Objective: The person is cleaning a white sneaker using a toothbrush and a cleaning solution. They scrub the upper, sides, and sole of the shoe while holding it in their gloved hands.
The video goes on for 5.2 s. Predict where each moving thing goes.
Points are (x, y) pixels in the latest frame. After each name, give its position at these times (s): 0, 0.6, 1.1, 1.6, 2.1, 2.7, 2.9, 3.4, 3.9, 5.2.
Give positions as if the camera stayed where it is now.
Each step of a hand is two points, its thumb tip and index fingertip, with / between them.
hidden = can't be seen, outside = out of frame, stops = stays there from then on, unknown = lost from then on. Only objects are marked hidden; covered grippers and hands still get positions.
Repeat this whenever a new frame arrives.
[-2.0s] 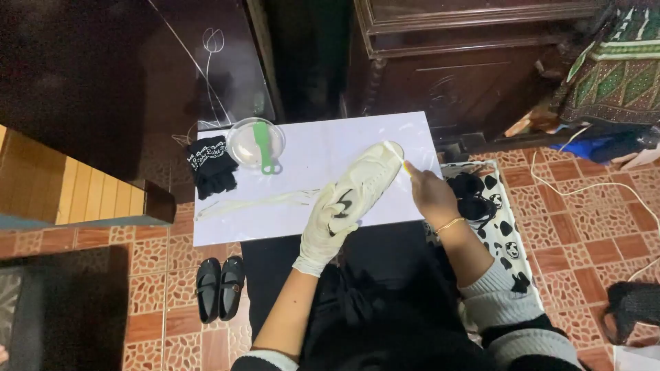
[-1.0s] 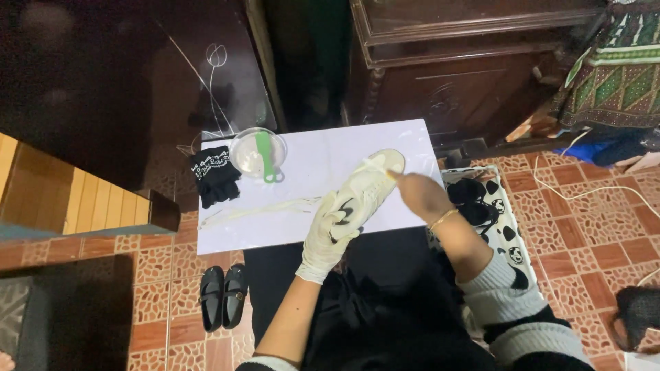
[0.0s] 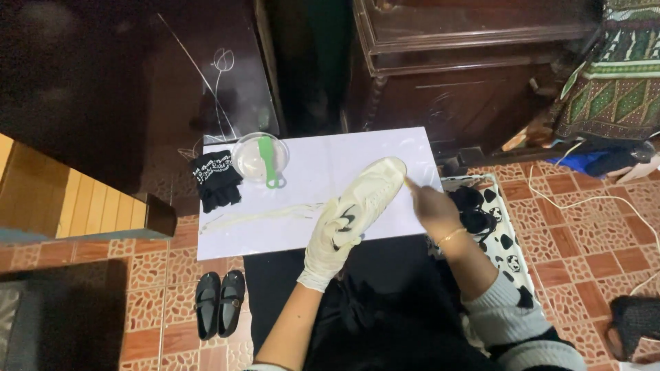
white sneaker: (367, 197) (368, 196) (369, 195) (367, 197) (366, 197) (364, 196) (364, 198) (367, 191) (350, 204) (367, 195)
white and yellow toothbrush: (408, 181) (396, 191) (414, 180) (419, 182) (407, 189) (421, 188) (402, 201) (272, 165) (377, 176) (400, 188)
right hand: (412, 196)/(405, 183) (404, 208)/(395, 191) (419, 196)/(413, 178) (425, 197)/(420, 179) (414, 207)/(407, 184) (426, 209)/(421, 186) (404, 210)/(395, 190) (283, 168)/(269, 162) (380, 188)/(372, 179) (407, 206)/(401, 184)

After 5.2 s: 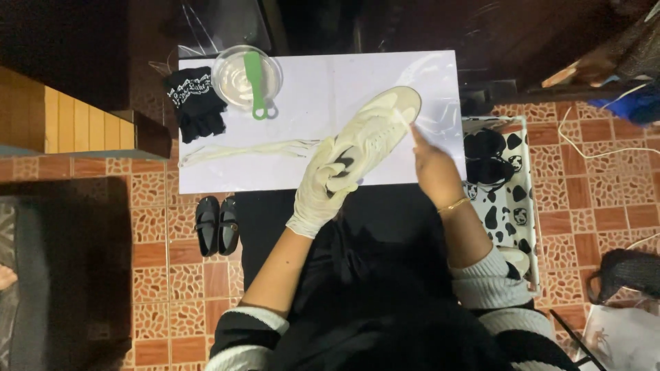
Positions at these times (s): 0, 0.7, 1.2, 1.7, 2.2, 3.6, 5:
white and yellow toothbrush: (412, 129) (432, 113) (425, 102) (377, 123) (413, 129) (421, 138) (444, 133)
right hand: (417, 150)/(415, 124) (432, 135)/(431, 108) (429, 121)/(425, 95) (388, 134)/(374, 116) (417, 145)/(413, 122) (422, 152)/(420, 127) (441, 153)/(448, 130)

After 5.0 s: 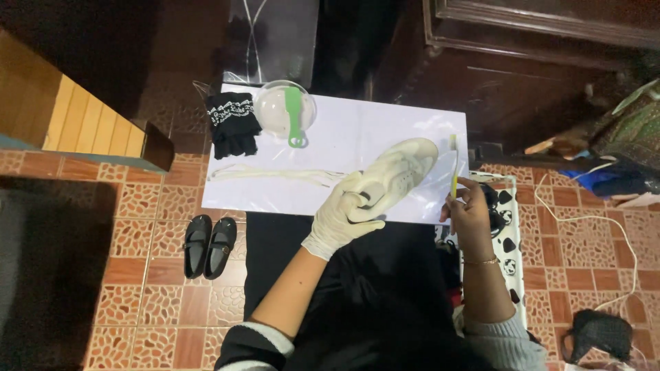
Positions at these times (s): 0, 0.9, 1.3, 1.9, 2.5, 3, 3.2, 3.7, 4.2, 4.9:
white and yellow toothbrush: (455, 181) (420, 202) (439, 193) (427, 201) (425, 200) (436, 190) (439, 190) (437, 188) (416, 184) (436, 172)
left hand: (383, 225)/(363, 202) (382, 213)/(360, 203) (377, 212)/(357, 203) (365, 202)/(345, 199) stops
right hand: (452, 198)/(459, 179) (425, 218)/(420, 197) (437, 206)/(437, 194) (426, 211)/(423, 187) (429, 216)/(422, 195) (441, 210)/(437, 186) (439, 206)/(437, 183) (439, 205)/(435, 183) (422, 201)/(416, 178) (439, 189)/(436, 166)

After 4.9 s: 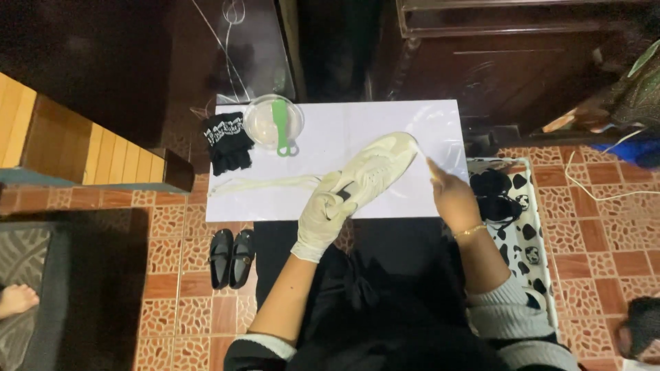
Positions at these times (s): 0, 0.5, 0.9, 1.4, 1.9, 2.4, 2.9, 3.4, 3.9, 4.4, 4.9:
white sneaker: (373, 171) (371, 174) (372, 174) (367, 177) (362, 186) (367, 175) (372, 177) (374, 177) (372, 177) (370, 177) (367, 180)
white and yellow toothbrush: (429, 164) (408, 175) (420, 152) (404, 163) (322, 143) (282, 137) (432, 139) (419, 150) (392, 173) (412, 145) (373, 163)
left hand: (356, 201)/(336, 203) (356, 203)/(337, 205) (355, 208)/(340, 202) (356, 211)/(340, 200) (358, 211)/(342, 200) (362, 211)/(343, 202) (361, 218)/(337, 174) (364, 216)/(353, 201) (364, 216)/(356, 207) (358, 210)/(347, 197) (357, 211)/(343, 202)
right hand: (434, 181)/(429, 158) (418, 190)/(409, 169) (424, 170)/(418, 150) (408, 174)/(401, 158) (334, 154)/(320, 141) (289, 141)/(275, 128) (425, 147)/(427, 127) (426, 164)/(419, 144) (398, 188)/(389, 167) (417, 158)/(412, 139) (384, 171)/(370, 160)

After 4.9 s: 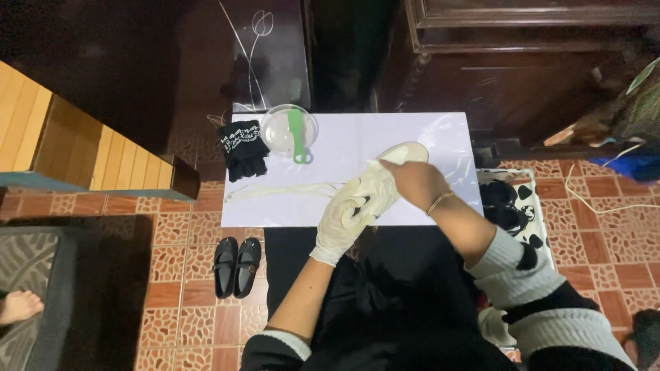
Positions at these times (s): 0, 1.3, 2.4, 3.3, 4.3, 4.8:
white and yellow toothbrush: (388, 168) (433, 173) (434, 171) (416, 181) (394, 178) (413, 149)
right hand: (399, 175)/(384, 165) (438, 186)/(433, 166) (441, 184)/(433, 165) (418, 194)/(414, 177) (399, 189)/(389, 175) (420, 158)/(410, 144)

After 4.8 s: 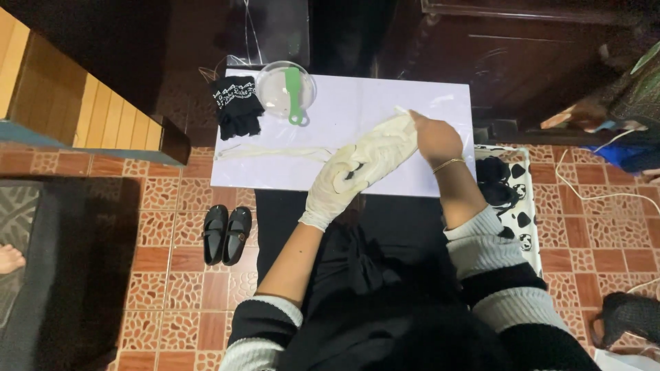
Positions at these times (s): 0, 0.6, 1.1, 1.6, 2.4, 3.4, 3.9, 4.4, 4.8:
white and yellow toothbrush: (414, 116) (422, 136) (418, 136) (436, 142) (426, 174) (406, 190) (422, 153) (423, 154) (433, 153)
right hand: (421, 126)/(411, 112) (425, 148)/(423, 130) (424, 148)/(417, 129) (438, 153)/(434, 133) (422, 184)/(418, 181) (404, 212)/(402, 204) (419, 143)/(429, 161) (412, 149)/(430, 160) (428, 151)/(446, 161)

